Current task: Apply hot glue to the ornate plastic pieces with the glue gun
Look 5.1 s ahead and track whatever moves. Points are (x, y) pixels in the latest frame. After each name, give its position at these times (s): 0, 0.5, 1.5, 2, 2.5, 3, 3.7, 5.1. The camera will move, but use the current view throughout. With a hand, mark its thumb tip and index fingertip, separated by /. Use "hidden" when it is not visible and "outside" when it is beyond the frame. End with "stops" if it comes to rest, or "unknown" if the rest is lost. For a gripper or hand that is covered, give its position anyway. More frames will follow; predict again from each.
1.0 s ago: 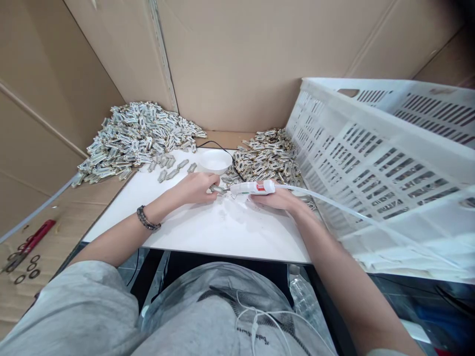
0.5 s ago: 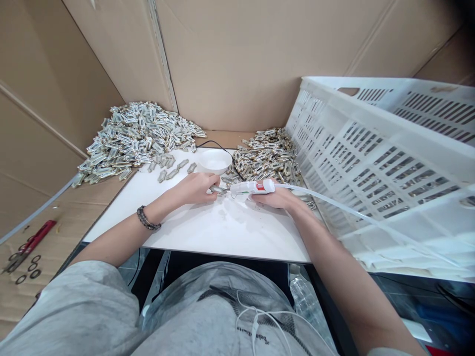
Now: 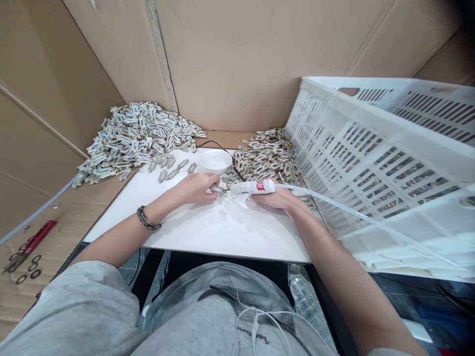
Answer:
ornate plastic piece: (218, 189) (218, 189) (219, 188) (212, 181) (212, 195) (207, 197) (214, 197) (219, 188)
left hand: (214, 192)/(216, 188) (214, 192)/(216, 188) (213, 191)/(216, 187) (207, 183)/(211, 179) (206, 197)/(208, 194) (199, 188)/(210, 182) (209, 200)/(215, 192) (216, 189)/(218, 186)

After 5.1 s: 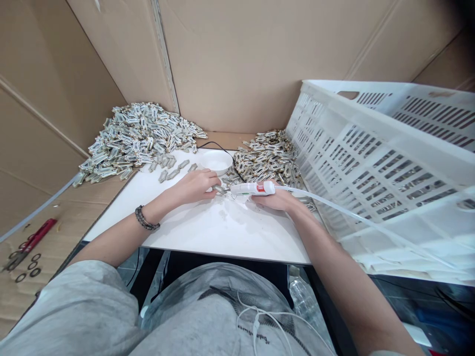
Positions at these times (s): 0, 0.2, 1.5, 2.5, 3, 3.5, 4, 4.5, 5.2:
ornate plastic piece: (220, 189) (220, 190) (219, 189) (191, 163) (192, 169) (191, 169) (192, 168) stops
left hand: (216, 190)/(218, 187) (216, 190)/(218, 187) (215, 190)/(218, 186) (191, 165)/(193, 162) (186, 181)/(182, 179) (187, 177)/(181, 178) (201, 171)/(197, 172) (229, 187)/(238, 177) (227, 182)/(231, 189)

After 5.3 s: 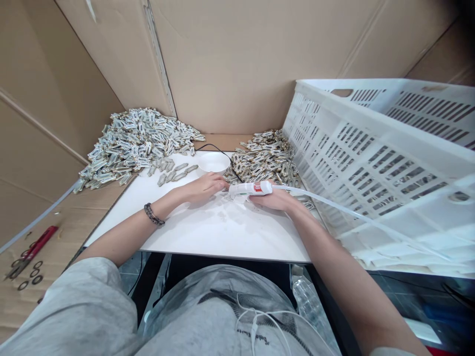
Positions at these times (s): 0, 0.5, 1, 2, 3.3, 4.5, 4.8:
white hot glue gun: (251, 188) (251, 189) (251, 188) (252, 188) (251, 188) (327, 101) (306, 117)
ornate plastic piece: hidden hidden hidden (223, 185) (212, 206) hidden hidden
bunch of ornate plastic pieces: (253, 168) (253, 168) (253, 168) (253, 168) (253, 168) (265, 175) (264, 176)
left hand: (225, 184)/(230, 190) (224, 179)/(230, 191) (216, 175)/(229, 189) (224, 170)/(230, 194) (213, 201)/(206, 199) (253, 202)/(257, 168) (260, 194)/(259, 169)
right hand: (252, 199)/(258, 201) (252, 200)/(259, 200) (253, 200)/(258, 201) (252, 200)/(259, 201) (253, 200)/(260, 200) (303, 111)/(320, 125) (292, 126)/(308, 135)

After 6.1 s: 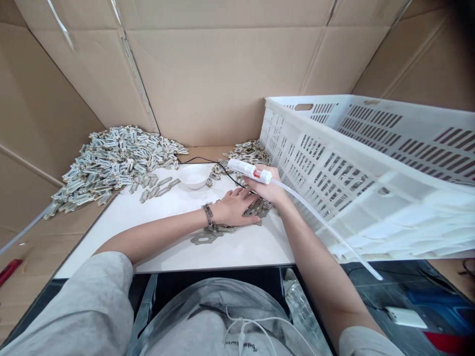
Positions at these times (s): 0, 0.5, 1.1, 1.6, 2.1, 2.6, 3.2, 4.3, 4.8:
white hot glue gun: (249, 171) (248, 171) (240, 183) (234, 185) (245, 180) (252, 179) (245, 179) (233, 190) (235, 193)
bunch of ornate plastic pieces: (239, 215) (237, 219) (233, 222) (230, 223) (227, 228) (231, 230) (232, 231) (226, 232) (226, 232)
left hand: (260, 220)/(260, 197) (251, 229)/(260, 220) (233, 230)/(244, 221) (228, 239)/(238, 219) (221, 226)/(229, 206) (230, 220)/(235, 203) (247, 213)/(246, 200) (177, 195)/(181, 197) (201, 215)/(201, 211)
right hand: (245, 177)/(255, 180) (242, 179)/(250, 182) (235, 193)/(242, 199) (231, 195)/(240, 199) (236, 189)/(244, 191) (237, 185)/(242, 189) (236, 190)/(237, 189) (234, 201)/(243, 205) (234, 203)/(243, 204)

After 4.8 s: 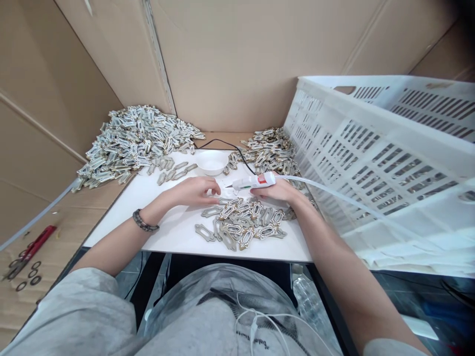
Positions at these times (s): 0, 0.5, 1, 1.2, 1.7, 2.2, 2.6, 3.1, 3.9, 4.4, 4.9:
ornate plastic piece: (224, 202) (221, 192) (220, 192) (220, 192) (220, 192) (220, 192) (220, 192) (221, 192) (220, 188) stops
left hand: (219, 201)/(218, 197) (217, 194)/(211, 192) (205, 188)/(206, 186) (205, 187)/(205, 187) (211, 186)/(212, 184) (219, 190)/(218, 191) (219, 189)/(219, 192) (217, 193)/(217, 193) (217, 191)/(219, 188) stops

